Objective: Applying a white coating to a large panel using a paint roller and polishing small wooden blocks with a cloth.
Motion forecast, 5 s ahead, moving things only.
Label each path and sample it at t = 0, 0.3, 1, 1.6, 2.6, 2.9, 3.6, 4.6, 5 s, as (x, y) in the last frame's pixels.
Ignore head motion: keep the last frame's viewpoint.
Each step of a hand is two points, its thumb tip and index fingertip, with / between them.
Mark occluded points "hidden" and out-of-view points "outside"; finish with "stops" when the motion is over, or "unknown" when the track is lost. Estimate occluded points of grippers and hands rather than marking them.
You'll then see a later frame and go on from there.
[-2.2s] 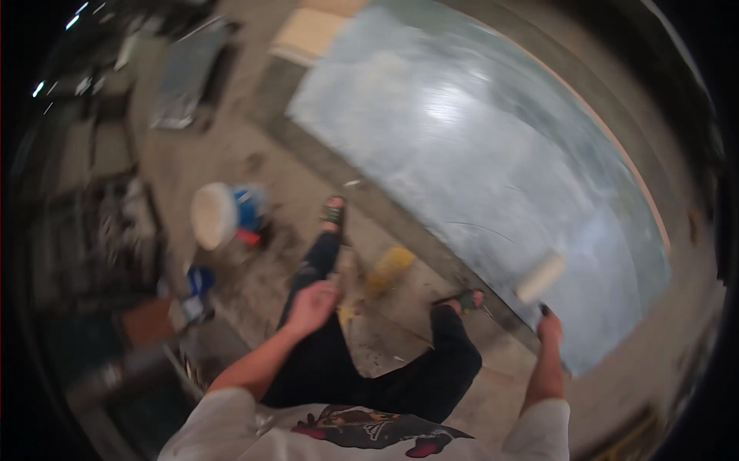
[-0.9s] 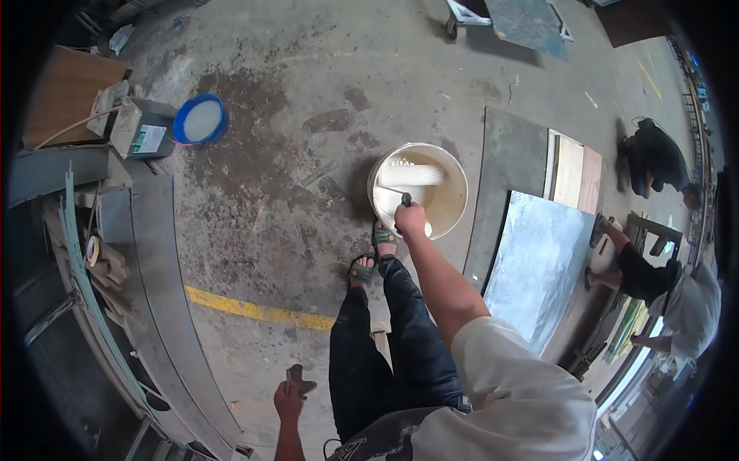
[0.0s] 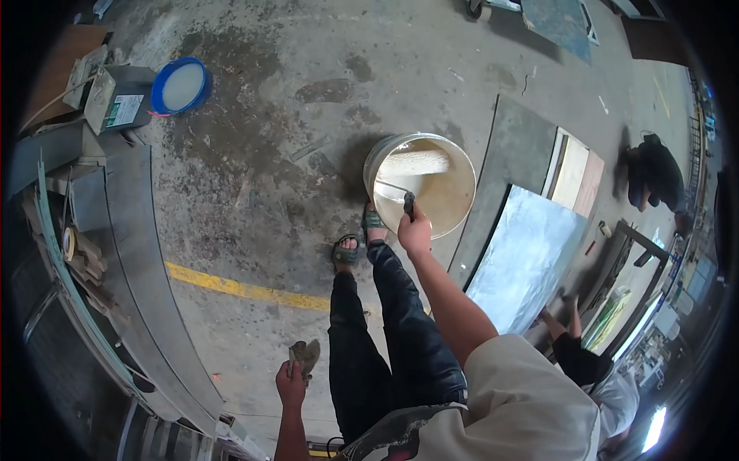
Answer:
white paint roller with black handle: (415, 164) (411, 161) (422, 170) (452, 197) (568, 355) (573, 348) (622, 300) (619, 344) (573, 412)
brown cloth rag: (305, 357) (312, 350) (300, 351) (275, 358) (510, 264) (531, 238) (679, 112) (658, 215) (608, 286)
left hand: (297, 362)/(301, 365) (308, 359)/(310, 359) (296, 358)/(299, 357) (270, 354)/(267, 354) (512, 265)/(500, 260) (543, 232)/(531, 226) (682, 113)/(678, 109) (660, 222)/(658, 216) (607, 293)/(607, 284)
right hand: (408, 214)/(414, 200) (409, 186)/(408, 185) (428, 232)/(433, 220) (432, 270)/(432, 264) (549, 371)/(542, 373) (560, 361)/(557, 365) (617, 309)/(611, 310) (616, 336)/(612, 337) (558, 412)/(556, 411)

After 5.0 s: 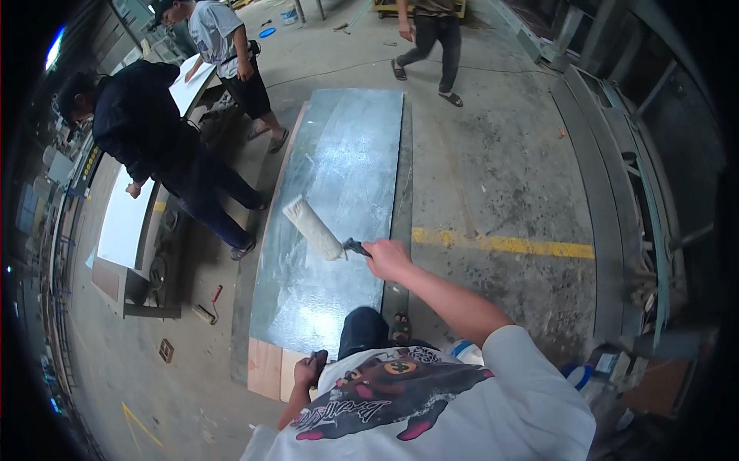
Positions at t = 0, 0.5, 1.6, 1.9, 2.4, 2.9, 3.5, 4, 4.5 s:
white paint roller with black handle: (313, 228) (324, 84) (355, 18) (348, 12) (339, 17) (320, 36) (311, 81) (300, 128) (300, 153)
brown cloth rag: (319, 364) (353, 260) (381, 56) (384, 32) (423, 43) (371, 32) (365, 19) (349, 32) (332, 47)
left hand: (316, 358)/(315, 362) (356, 246)/(350, 256) (405, 90)/(406, 94) (385, 31)/(385, 35) (419, 43)/(422, 46) (373, 31)/(375, 34) (365, 22)/(366, 21) (347, 24)/(351, 23) (336, 43)/(338, 43)
right hand: (372, 256)/(370, 251) (371, 108)/(368, 108) (385, 16)/(382, 20) (372, 9)/(370, 12) (351, 11)/(350, 15) (324, 29)/(326, 30) (312, 74)/(313, 76) (309, 109)/(304, 116) (302, 144)/(302, 145)

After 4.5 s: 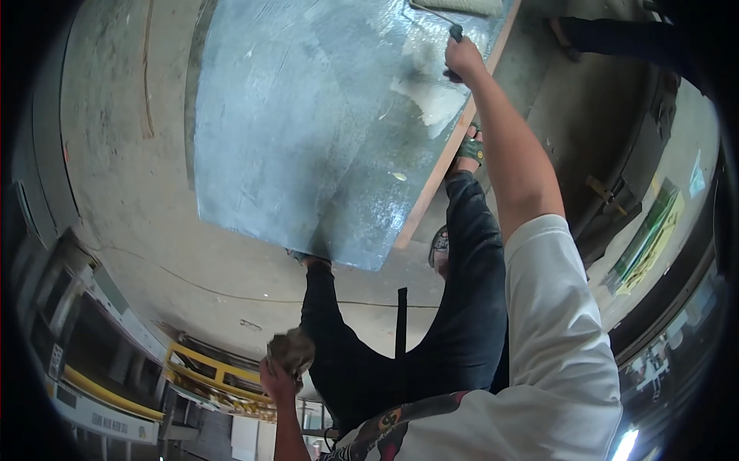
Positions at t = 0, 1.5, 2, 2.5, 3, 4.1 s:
white paint roller with black handle: (457, 6) (449, 52) (366, 250) (373, 126) (340, 241) (361, 243)
brown cloth rag: (291, 354) (325, 336) (300, 345) (310, 343) (304, 355) (309, 347)
left hand: (275, 360)/(272, 357) (320, 340)/(321, 336) (293, 347)/(296, 343) (302, 345)/(305, 340) (297, 357)/(301, 353) (301, 350)/(304, 345)
right hand: (449, 36)/(449, 47) (438, 109)/(448, 113) (345, 295)/(351, 293) (371, 183)/(381, 184) (325, 287)/(330, 292) (353, 295)/(355, 305)

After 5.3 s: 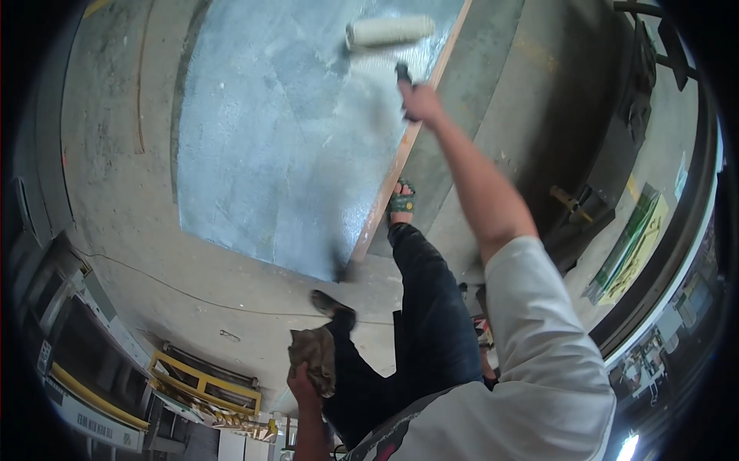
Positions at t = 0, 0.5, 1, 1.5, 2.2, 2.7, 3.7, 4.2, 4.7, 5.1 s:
white paint roller with black handle: (390, 31) (402, 84) outside outside (397, 29) outside (367, 112) outside hidden hidden
brown cloth rag: (313, 358) (337, 366) (388, 348) (475, 306) (563, 277) (590, 131) (589, 251) (581, 212) (556, 63) (555, 59)
left hand: (304, 364)/(304, 355) (333, 372)/(330, 361) (391, 312)/(390, 305) (475, 336)/(473, 340) (569, 290)/(560, 293) (601, 141)/(597, 144) (600, 266)/(598, 267) (590, 222)/(581, 228) (563, 63)/(557, 71) (560, 58)/(554, 67)
right hand: (396, 83)/(405, 103) (386, 127)/(385, 139) outside (464, 13)/(466, 17) (455, 10)/(457, 10) unknown

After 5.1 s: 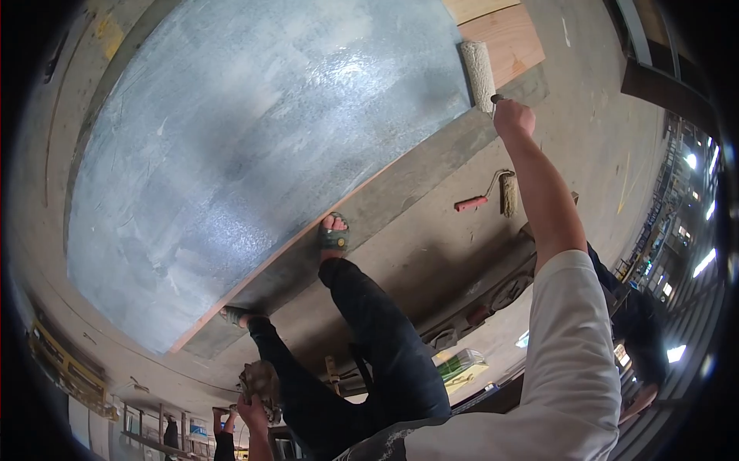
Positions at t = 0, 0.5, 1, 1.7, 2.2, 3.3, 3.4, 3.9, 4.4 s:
white paint roller with black handle: (479, 77) (354, 140) (428, 92) (471, 77) (418, 148) (225, 206) (209, 165) (110, 211) (102, 314)
brown cloth rag: (261, 386) (252, 383) (261, 370) (261, 374) (238, 377) (225, 425) (233, 434) (280, 414) (284, 431)
left hand: (255, 396)/(255, 391) (248, 392)/(247, 389) (257, 377)/(254, 372) (255, 381)/(254, 376) (234, 385)/(233, 381) (226, 434)/(227, 430) (233, 441)/(234, 438) (289, 426)/(294, 425) (284, 437)/(289, 435)
right hand: (503, 110)/(504, 112) (423, 180)/(431, 170) (495, 119)/(500, 112) (516, 126)/(524, 122) (452, 228)/(455, 225) (269, 251)/(283, 232) (253, 203)/(263, 192) (110, 204)/(113, 194) (109, 311)/(111, 305)

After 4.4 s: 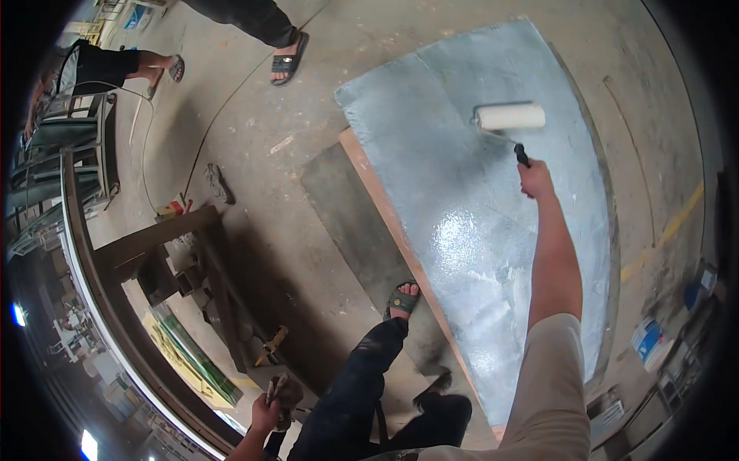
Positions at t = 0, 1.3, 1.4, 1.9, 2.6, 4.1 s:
white paint roller with black handle: (510, 116) (487, 244) (496, 253) (577, 54) (699, 157) (663, 367)
brown cloth rag: (284, 398) outside outside hidden hidden (702, 328)
left hand: (277, 402)/(275, 401) outside outside unknown
right hand: (519, 163)/(519, 170) (466, 266)/(455, 294) (470, 270)/(454, 296) (577, 52)/(549, 52) (694, 124)/(692, 108) (652, 379)/(650, 376)

